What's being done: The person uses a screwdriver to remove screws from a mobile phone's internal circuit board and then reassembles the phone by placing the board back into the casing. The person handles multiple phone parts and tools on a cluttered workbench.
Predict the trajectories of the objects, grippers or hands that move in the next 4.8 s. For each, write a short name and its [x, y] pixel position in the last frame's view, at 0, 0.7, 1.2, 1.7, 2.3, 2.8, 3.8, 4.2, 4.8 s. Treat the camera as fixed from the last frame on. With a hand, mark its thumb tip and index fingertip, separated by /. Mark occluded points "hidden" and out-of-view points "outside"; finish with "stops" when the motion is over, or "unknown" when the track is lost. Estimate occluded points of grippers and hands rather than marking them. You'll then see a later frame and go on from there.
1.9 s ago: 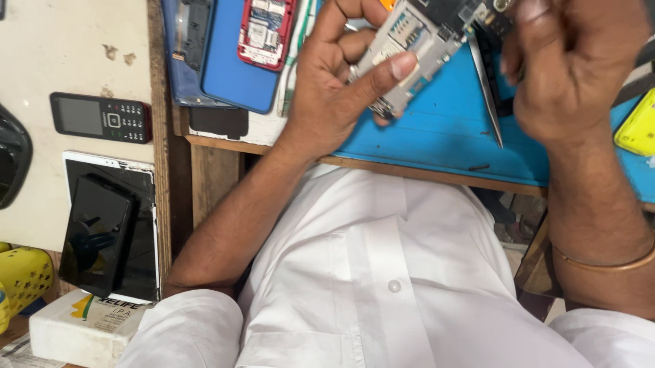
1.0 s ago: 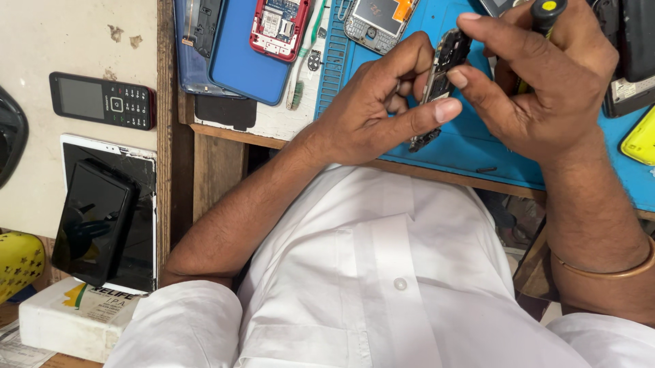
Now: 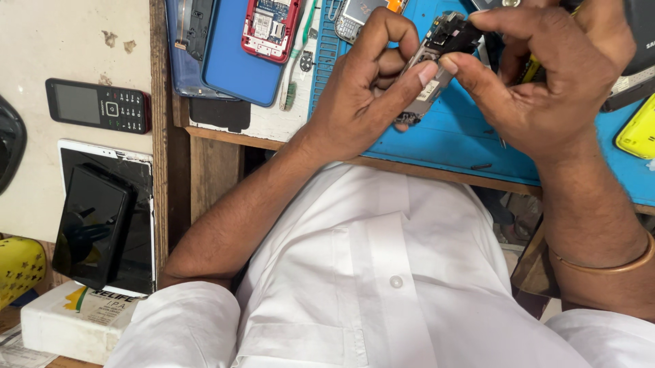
phone circuit board, teal with a metal shield: [434, 67] [435, 64] [434, 62] [424, 61] [428, 61] [428, 62] [433, 47] stops
yellow and black screwdriver: [533, 65] [539, 62] [532, 67] [531, 48] [533, 42] [534, 42] [536, 37] stops
left hand: [424, 74]/[406, 63] [423, 61]/[408, 44] [426, 61]/[410, 42] [420, 51]/[411, 32] [417, 54]/[411, 20] [415, 55]/[410, 25] [398, 49]/outside [404, 57]/outside [409, 61]/[422, 20]
right hand: [452, 65]/[490, 26] [451, 63]/[488, 24] [456, 59]/[491, 21] [468, 52]/[493, 35] [485, 36]/[497, 48] [488, 35]/[494, 45] [492, 32]/[490, 40] [483, 37]/[498, 40] [492, 41]/[498, 41]

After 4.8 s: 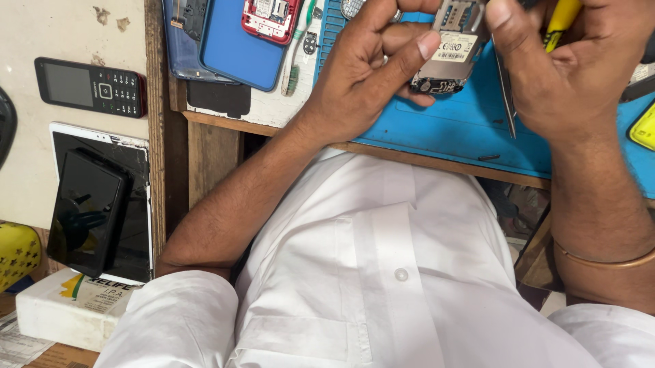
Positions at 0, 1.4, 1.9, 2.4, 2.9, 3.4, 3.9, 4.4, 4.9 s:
phone circuit board, teal with a metal shield: [453, 31] [455, 30] [449, 36] [447, 40] [451, 39] [442, 26] outside [445, 6] [441, 7]
yellow and black screwdriver: [561, 20] [548, 26] [540, 32] [537, 34] [536, 41] [548, 27] [540, 28] [537, 29] [534, 33]
left hand: [426, 45]/[441, 2] [426, 44]/outside [423, 33]/outside [433, 35]/outside [431, 41]/outside [403, 17]/[421, 8] [402, 15]/outside [394, 13]/outside [393, 10]/outside
right hand: [511, 29]/[517, 29] [490, 23]/[507, 9] [485, 33]/[495, 25] [483, 37]/[489, 17] [484, 42]/[494, 26] [497, 17]/[498, 28] [483, 11]/[486, 2] [491, 13]/[483, 3] [481, 17]/[478, 11]

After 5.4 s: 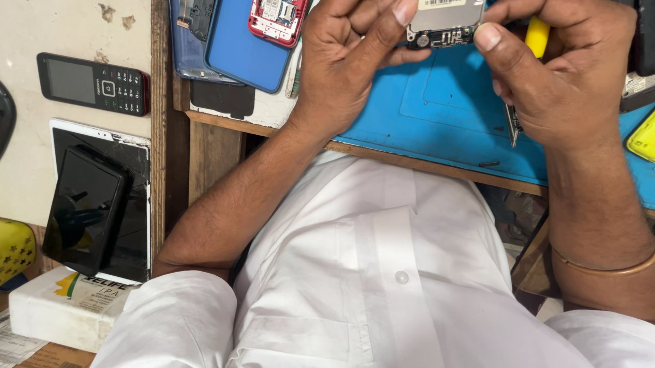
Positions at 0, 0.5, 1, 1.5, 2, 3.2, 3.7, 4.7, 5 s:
phone circuit board, teal with a metal shield: [446, 12] [463, 9] [462, 11] [455, 18] [422, 21] [430, 10] [433, 6] [466, 52] [464, 46]
yellow and black screwdriver: [536, 39] [537, 47] [533, 51] [535, 38] [510, 55] [517, 54] [522, 55] [552, 37] [546, 41]
left hand: [395, 18]/outside [409, 25]/[413, 5] [411, 29]/[412, 7] [423, 45]/[425, 14] [423, 43]/[399, 3] [387, 16]/outside [386, 14]/outside [438, 62]/[455, 21] [429, 49]/[442, 4]
right hand: [484, 24]/[487, 27] [512, 14]/[504, 36] [514, 13]/[502, 34] [491, 14]/[486, 25] [462, 46]/[456, 45] [461, 50]/[473, 46] [463, 49]/[474, 39] [495, 30]/[507, 8] [489, 44]/[500, 4]

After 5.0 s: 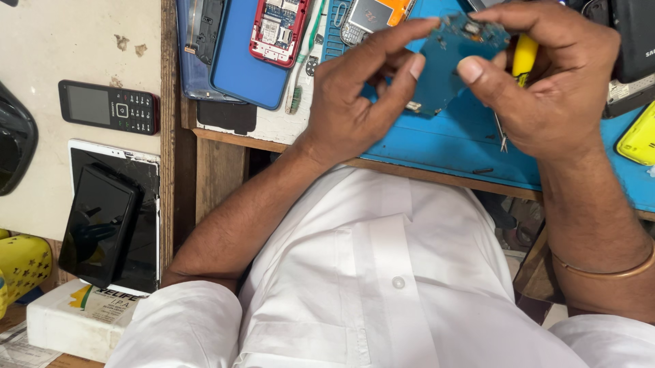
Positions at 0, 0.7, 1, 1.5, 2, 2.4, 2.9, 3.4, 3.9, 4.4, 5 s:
phone circuit board, teal with a metal shield: [448, 63] [453, 68] [452, 64] [436, 47] [431, 47] [430, 54] [442, 87] [403, 47] outside outside outside
yellow and black screwdriver: [524, 57] [527, 55] [529, 57] [539, 72] [547, 44] [538, 48] [529, 93] [518, 76] [517, 61] [512, 53] [602, 30]
left hand: [416, 67]/[425, 28] [431, 80]/[436, 40] [427, 73]/[433, 38] [405, 47]/[407, 21] [400, 47]/[405, 14] [404, 55]/[407, 21] [425, 84]/[429, 42] [411, 89]/[419, 15] outside outside outside
right hand: [473, 61]/[480, 25] [477, 44]/[484, 26] [475, 48]/[483, 27] [551, 29]/[531, 34] [482, 39]/[495, 19] [467, 40]/[489, 19] [477, 87]/[487, 75] [455, 88]/[467, 68] [449, 66]/[461, 47] [454, 47]/[471, 36] outside

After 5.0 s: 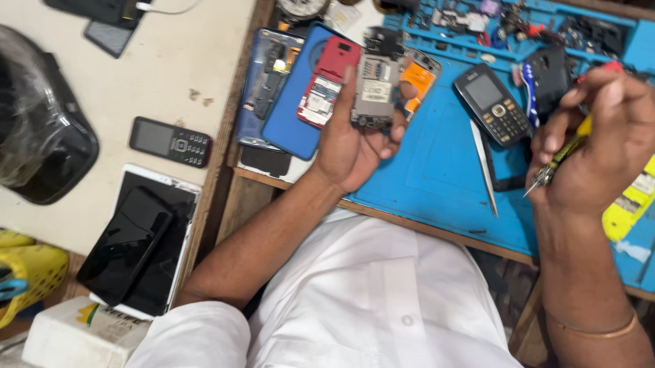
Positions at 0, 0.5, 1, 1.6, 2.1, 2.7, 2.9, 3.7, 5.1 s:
phone circuit board, teal with a metal shield: [378, 79] [372, 80] [366, 88] [365, 89] [362, 92] [364, 97] [366, 97] [363, 92] [473, 141]
yellow and black screwdriver: [575, 138] [599, 130] [537, 138] [507, 126] [501, 132] [497, 139] [497, 141] [495, 141] [555, 140]
left hand: [345, 70]/[404, 73] [334, 74]/[386, 82] [329, 77]/[381, 95] [327, 74]/[398, 76] [327, 75]/[398, 79] [329, 76]/[404, 80] [331, 77]/[406, 83] [334, 85]/[387, 65] [428, 125]/[412, 74]
right hand: [613, 98]/[588, 104] [636, 120]/[601, 122] [563, 122]/[544, 123] [490, 124]/[569, 83] [476, 132]/[520, 88] [471, 138]/[515, 99] [470, 137]/[514, 96] [468, 141]/[511, 100] [512, 126]/[560, 86]

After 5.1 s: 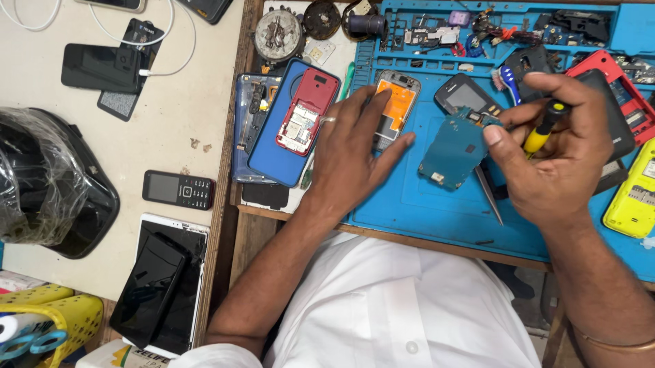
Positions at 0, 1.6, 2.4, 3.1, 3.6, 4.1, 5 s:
phone circuit board, teal with a metal shield: [456, 149] [469, 140] [464, 140] [461, 138] [465, 136] [470, 138] [485, 135]
phone screen housing with orange backing: [392, 110] [404, 116] [380, 135] [372, 135] stops
small round phone component: hidden hidden [403, 170] [411, 155] [402, 143] [397, 141] hidden
left hand: [410, 139]/[385, 94] [372, 109]/[395, 95] [386, 147]/[385, 135] [408, 159]/[406, 151] [400, 154]/[397, 136] [397, 152]/[391, 135] [355, 129]/[351, 131]
right hand: [492, 129]/[532, 84] [499, 132]/[512, 115] [513, 131]/[503, 120] [510, 133]/[505, 154] [505, 129]/[498, 138] [513, 136]/[503, 136] [512, 145]/[511, 135]

